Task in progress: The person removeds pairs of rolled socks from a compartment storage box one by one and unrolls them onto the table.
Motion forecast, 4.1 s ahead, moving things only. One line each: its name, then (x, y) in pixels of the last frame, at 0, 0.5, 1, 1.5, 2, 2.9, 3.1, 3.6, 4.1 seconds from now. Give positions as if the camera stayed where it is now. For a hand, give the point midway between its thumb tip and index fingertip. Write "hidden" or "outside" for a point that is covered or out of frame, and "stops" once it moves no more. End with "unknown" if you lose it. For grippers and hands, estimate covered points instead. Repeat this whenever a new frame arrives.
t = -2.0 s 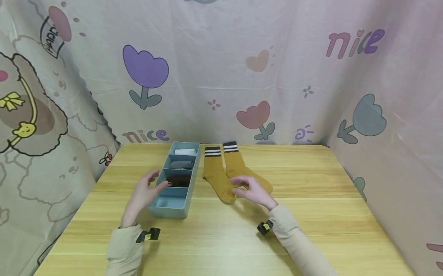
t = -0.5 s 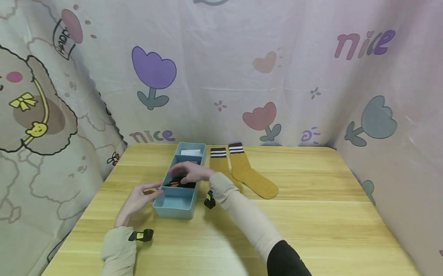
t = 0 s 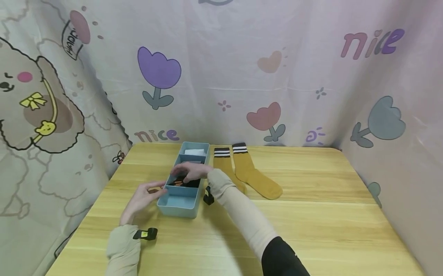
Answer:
brown sock with orange details: (183, 182) (183, 183) (183, 182) (183, 181) (183, 179) (226, 193) (239, 198) (275, 208) (285, 213)
left hand: (160, 188) (160, 188) (160, 187) (161, 187) (160, 187) (161, 187) (162, 184) (226, 198) (270, 215)
right hand: (171, 180) (170, 184) (171, 186) (172, 183) (174, 177) (217, 192) (231, 197) (270, 206) (280, 212)

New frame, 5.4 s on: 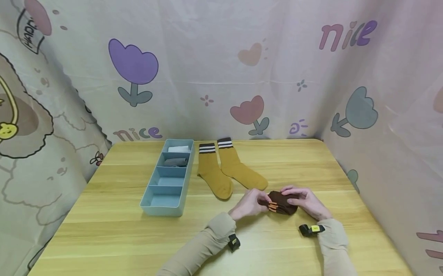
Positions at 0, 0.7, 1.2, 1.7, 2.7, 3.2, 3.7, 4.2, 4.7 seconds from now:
left hand: (267, 209) (271, 217) stops
right hand: (282, 200) (285, 196) (283, 196) (284, 187) (282, 185) (283, 178) (280, 179) (282, 173) (279, 174)

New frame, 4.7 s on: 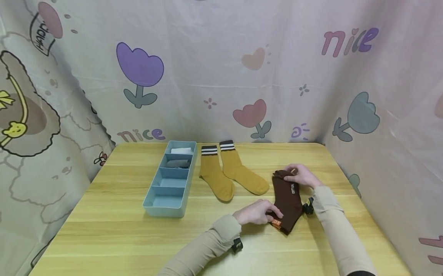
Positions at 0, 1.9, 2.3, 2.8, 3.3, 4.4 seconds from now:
brown sock with orange details: (287, 200) (289, 204) (288, 202) (290, 201) (294, 202) (304, 185)
left hand: (274, 221) (268, 223) (264, 219) (267, 215) (280, 223) (283, 187)

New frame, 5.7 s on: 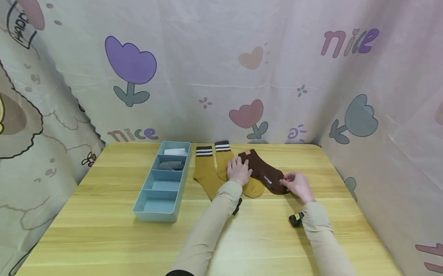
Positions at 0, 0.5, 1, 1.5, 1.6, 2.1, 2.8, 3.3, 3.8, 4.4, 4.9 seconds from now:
brown sock with orange details: (264, 171) (261, 169) (259, 168) (257, 167) (258, 167) (257, 167) (257, 166) (258, 166) (260, 165) (264, 165) (271, 158)
brown sock with orange details: (263, 175) (258, 171) (257, 168) (255, 168) (255, 168) (257, 175) stops
left hand: (246, 166) (241, 163) (239, 162) (236, 160) (235, 159) (235, 158) (237, 159) (237, 158) (239, 157) (242, 155) (251, 152)
right hand: (280, 182) (276, 181) (274, 179) (273, 177) (273, 177) (271, 177) (272, 177) (272, 175) (274, 172) (276, 168) (285, 163)

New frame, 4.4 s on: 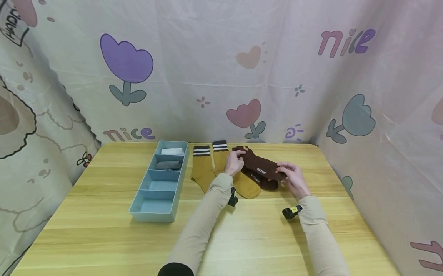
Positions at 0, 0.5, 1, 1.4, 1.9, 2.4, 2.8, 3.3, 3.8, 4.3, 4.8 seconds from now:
brown sock with orange details: (262, 165) (269, 157) (276, 163) (275, 163) (273, 164) (269, 162) (270, 166) stops
left hand: (240, 155) (248, 151) (258, 163) (260, 163) (254, 160) (248, 160) (240, 164) (225, 175) (182, 179) (136, 175) (137, 182)
right hand: (274, 167) (282, 162) (288, 172) (289, 173) (285, 171) (275, 169) (272, 169) (265, 170) (253, 171) (236, 173) (210, 173)

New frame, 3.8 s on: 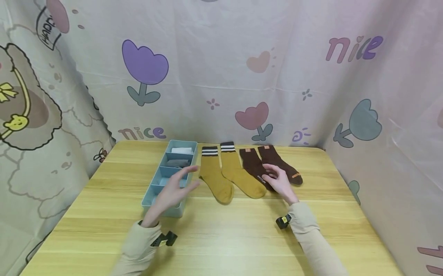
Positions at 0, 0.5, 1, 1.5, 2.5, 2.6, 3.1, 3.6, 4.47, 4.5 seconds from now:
rolled gray socks: (178, 163) (178, 163) (178, 163) (178, 163) (175, 168) (175, 168) (174, 167) (173, 164) (190, 179) (192, 182)
left hand: (193, 175) (149, 170) (149, 177) (149, 182) stops
right hand: (260, 171) (243, 172) (218, 172) (190, 167) (165, 168) (165, 170) (165, 175) (163, 173) (180, 178) (182, 181)

